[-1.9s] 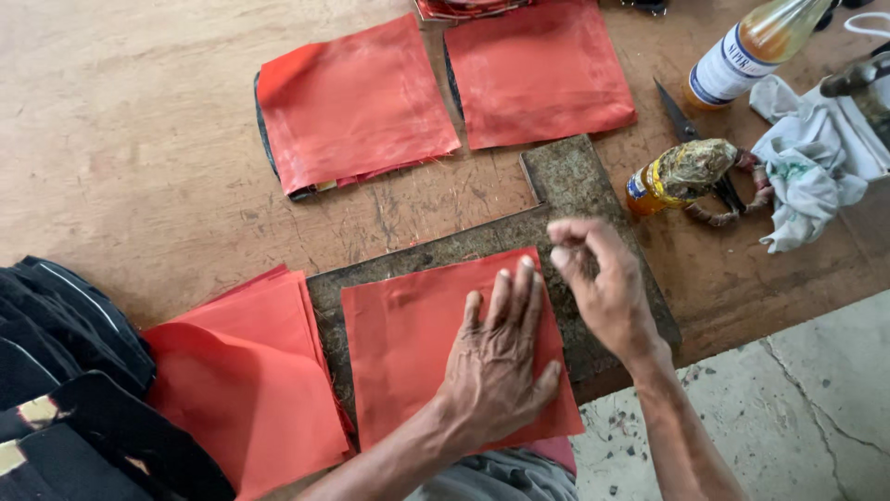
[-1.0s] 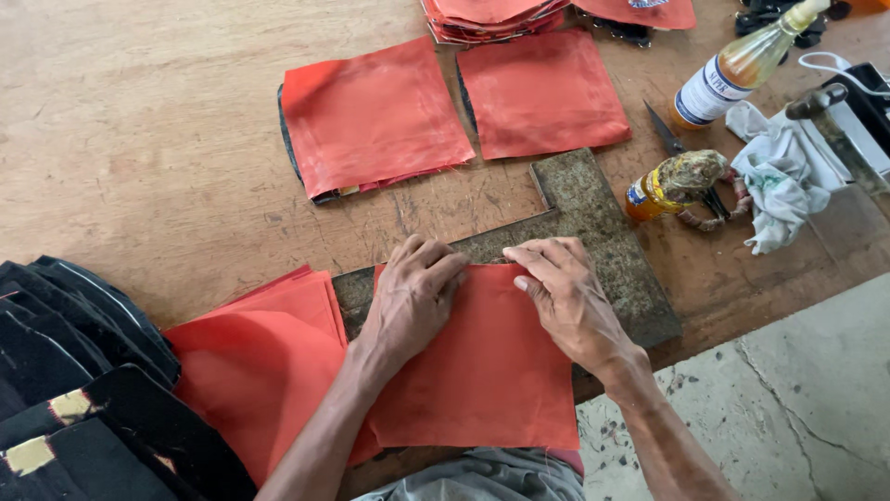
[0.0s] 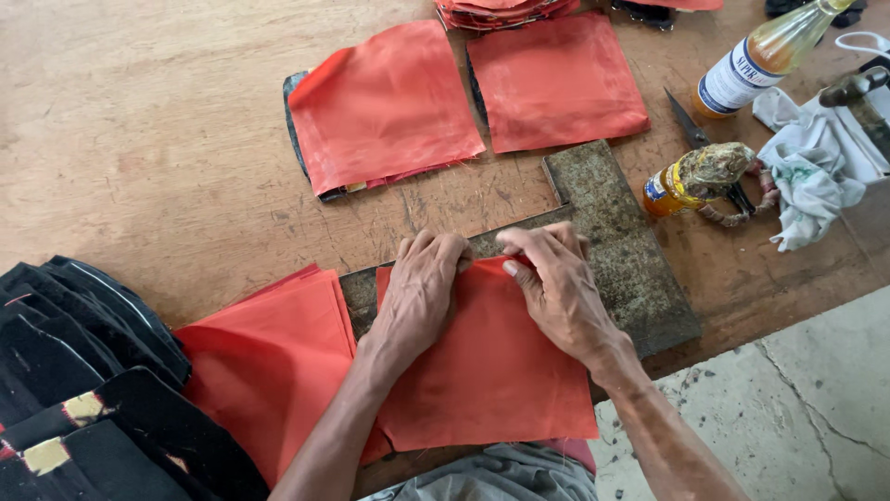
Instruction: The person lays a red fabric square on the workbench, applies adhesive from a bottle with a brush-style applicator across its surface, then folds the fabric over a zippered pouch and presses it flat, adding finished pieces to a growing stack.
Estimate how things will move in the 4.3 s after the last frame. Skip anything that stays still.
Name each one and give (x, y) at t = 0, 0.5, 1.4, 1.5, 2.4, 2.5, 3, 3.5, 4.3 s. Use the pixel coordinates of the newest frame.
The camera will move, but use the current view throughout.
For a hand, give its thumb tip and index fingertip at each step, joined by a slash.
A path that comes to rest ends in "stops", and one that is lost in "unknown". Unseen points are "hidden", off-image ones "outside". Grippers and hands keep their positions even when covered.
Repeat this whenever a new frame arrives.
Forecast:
red fabric-lined square panel: (484, 359) (480, 352) (486, 370) (496, 376) (489, 339) (495, 346) (508, 348) (566, 301) (500, 274)
crusted amber bottle with yellow label: (695, 178) (695, 178) (695, 178) (695, 178) (695, 178) (695, 178) (695, 178) (700, 172) (610, 236)
left hand: (452, 276)/(465, 256) (460, 268)/(450, 204) (463, 294)/(476, 263) (476, 327)/(480, 297) (473, 325)/(418, 266) (460, 322)/(396, 266) (438, 374)/(412, 311) (602, 452)/(579, 359) (555, 368)/(519, 294)
right hand: (504, 268)/(502, 239) (487, 265)/(494, 250) (493, 265)/(492, 254) (502, 288)/(491, 270) (514, 303)/(539, 233) (536, 313)/(567, 245) (682, 243)/(798, 198) (665, 195)/(733, 168) (568, 263)/(615, 227)

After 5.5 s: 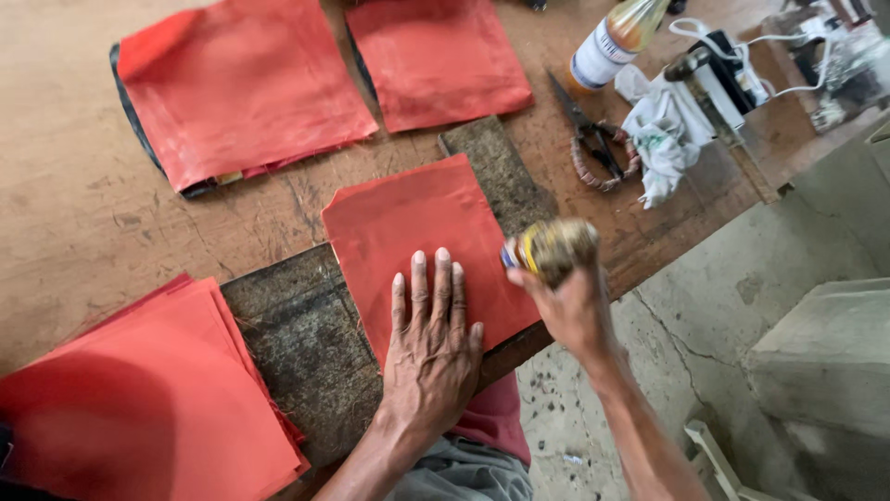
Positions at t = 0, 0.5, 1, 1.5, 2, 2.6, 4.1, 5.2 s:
red fabric-lined square panel: (428, 253) (439, 268) (436, 272) (431, 269) (440, 316) (444, 327) (376, 330) (368, 315)
crusted amber bottle with yellow label: (547, 250) (617, 351) (610, 367) (498, 182) (550, 297) (529, 221) (506, 277) (470, 244)
left hand: (479, 326)/(452, 266) (487, 341)/(461, 281) (482, 362)/(479, 302) (497, 368)/(486, 289) (485, 442)/(509, 374) (462, 440)/(494, 353) (478, 387)/(431, 302) (469, 381)/(418, 296)
right hand: (515, 271)/(545, 237) (573, 372)/(607, 332) (569, 390)/(600, 339) (472, 213)/(505, 170) (516, 320)/(528, 285) (499, 252)/(531, 205) (471, 300)/(482, 255) (442, 275)/(459, 227)

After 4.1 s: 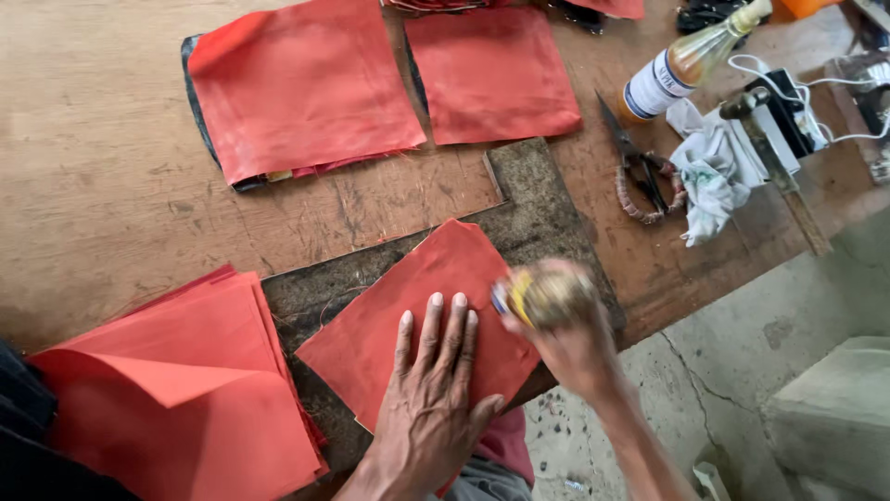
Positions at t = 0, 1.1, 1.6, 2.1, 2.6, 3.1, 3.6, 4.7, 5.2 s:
red fabric-lined square panel: (410, 334) (403, 318) (448, 339) (440, 328) (440, 322) (437, 327) (431, 319) (429, 330) (460, 380)
crusted amber bottle with yellow label: (540, 296) (505, 259) (578, 301) (580, 297) (531, 242) (634, 407) (527, 233) (562, 357) (649, 419)
left hand: (503, 401)/(465, 313) (494, 394)/(454, 306) (438, 436)/(501, 372) (525, 430)/(546, 347) (520, 424)/(541, 346) outside/(489, 437) (477, 357)/(451, 285) (476, 361)/(441, 290) (465, 441)/(498, 369)
right hand: (503, 315)/(520, 273) (477, 288)/(499, 243) (543, 329)/(557, 296) (541, 314)/(574, 268) (510, 276)/(544, 219) (592, 428)/(622, 381) (498, 263)/(535, 224) (524, 382)/(563, 335) (601, 443)/(639, 396)

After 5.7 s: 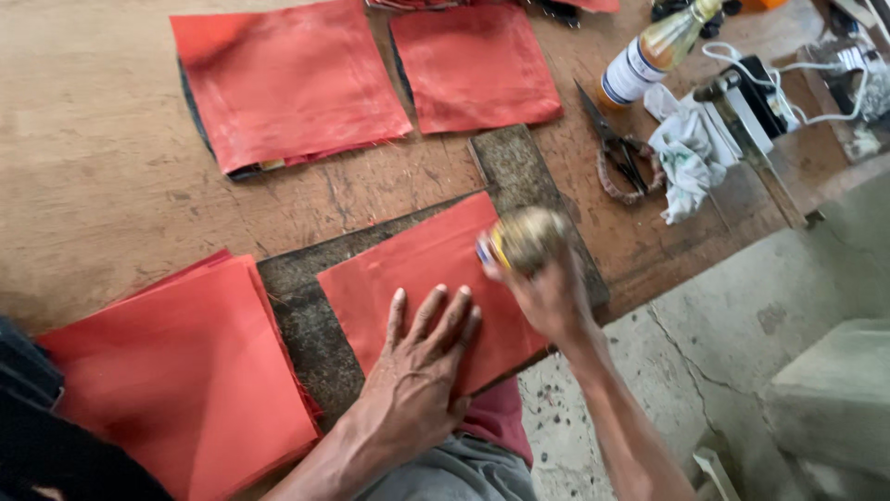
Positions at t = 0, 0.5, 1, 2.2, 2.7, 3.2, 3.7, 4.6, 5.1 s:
red fabric-lined square panel: (431, 292) (431, 281) (421, 291) (433, 309) (444, 305) (396, 265) (389, 267) outside outside
crusted amber bottle with yellow label: (519, 241) (512, 206) (538, 309) (557, 187) (576, 176) stops
left hand: (458, 399)/(468, 307) (449, 386)/(455, 296) (441, 402)/(449, 309) (383, 353)/(333, 281) (355, 299)/(334, 254) (325, 252)/(313, 204) (205, 209)/(276, 199) (248, 198)/(296, 173) (257, 160)/(307, 156)
right hand: (487, 261)/(500, 236) (478, 230)/(511, 185) (496, 324)/(518, 282) (512, 196)/(579, 154) (551, 226)/(615, 175) (576, 298)/(585, 261) (490, 300)/(473, 263) outside outside

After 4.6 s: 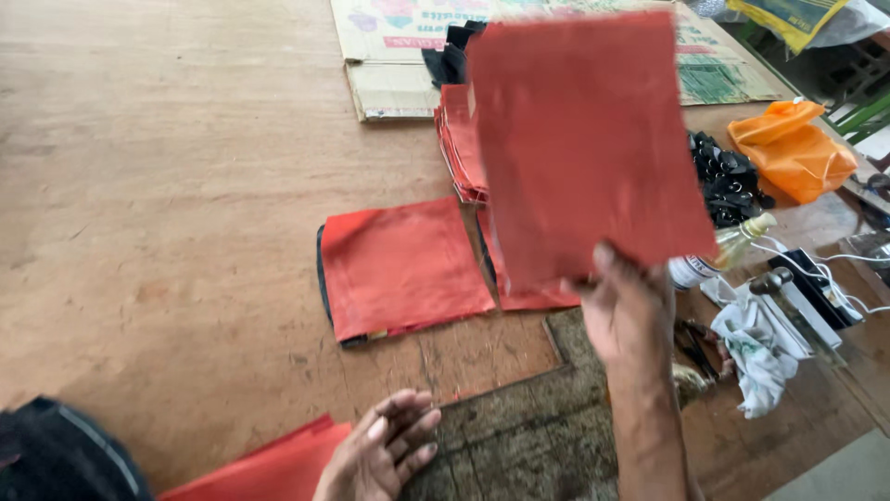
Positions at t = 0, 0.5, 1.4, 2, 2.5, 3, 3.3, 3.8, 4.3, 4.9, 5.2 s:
red fabric-lined square panel: (584, 150) (500, 128) stops
red fabric square: (405, 269) (405, 269) (375, 284) (466, 429) (475, 441) (465, 464) (472, 448) (471, 408) (490, 408) (471, 397) (451, 390)
patchwork zippered pouch: (323, 278) (323, 278) (287, 283) (383, 376) outside stops
left hand: (380, 412)/(414, 382) (379, 362)/(418, 359) (370, 421)/(395, 380) (405, 479)/(389, 438) outside/(472, 500) outside/(499, 468) (524, 458)/(521, 419) (453, 400)/(434, 348) (454, 410)/(425, 354) (408, 403)/(427, 397) (439, 468)/(411, 399)
right hand: (610, 262)/(633, 221) (509, 153)/(512, 151) (414, 229)/(422, 203) (536, 465)/(555, 441) outside outside outside/(551, 484) (568, 480)/(556, 440) (571, 447)/(574, 433) (571, 459)/(578, 410) (554, 454)/(550, 426)

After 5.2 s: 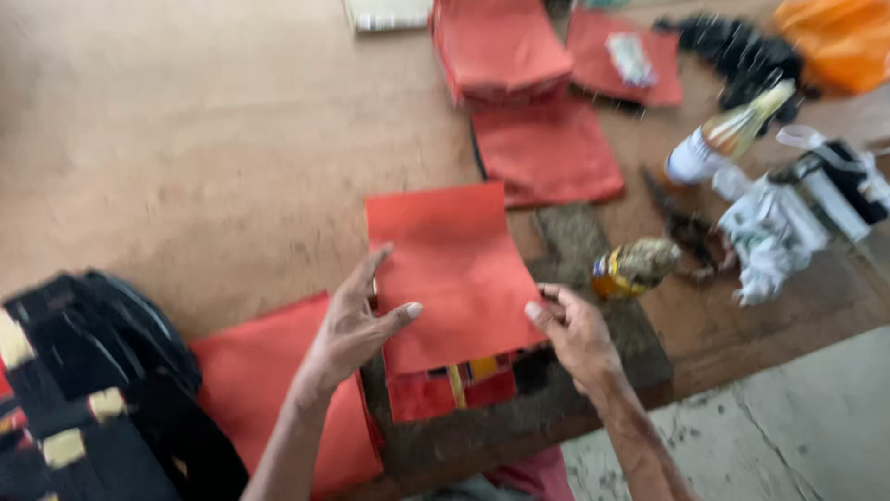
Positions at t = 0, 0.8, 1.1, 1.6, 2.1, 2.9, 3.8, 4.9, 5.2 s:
red fabric square: (448, 274) (457, 311) (456, 298) (427, 269) (447, 282) (443, 285) (451, 321) (451, 323) (487, 397)
left hand: (413, 300)/(389, 246) (412, 396)/(400, 335) (418, 361)/(403, 301) (384, 331)/(357, 268) (391, 356)/(375, 299) (386, 348)/(364, 270) (398, 404)/(399, 381) (401, 408)/(400, 371) (393, 410)/(393, 373)
right hand: (528, 312)/(529, 294) (542, 358)/(544, 342) (538, 325)/(535, 309) (515, 276)/(510, 262) (532, 311)/(525, 297) (532, 322)/(525, 309) (544, 370)/(546, 345) (541, 376)/(541, 332) (545, 369)/(543, 327)

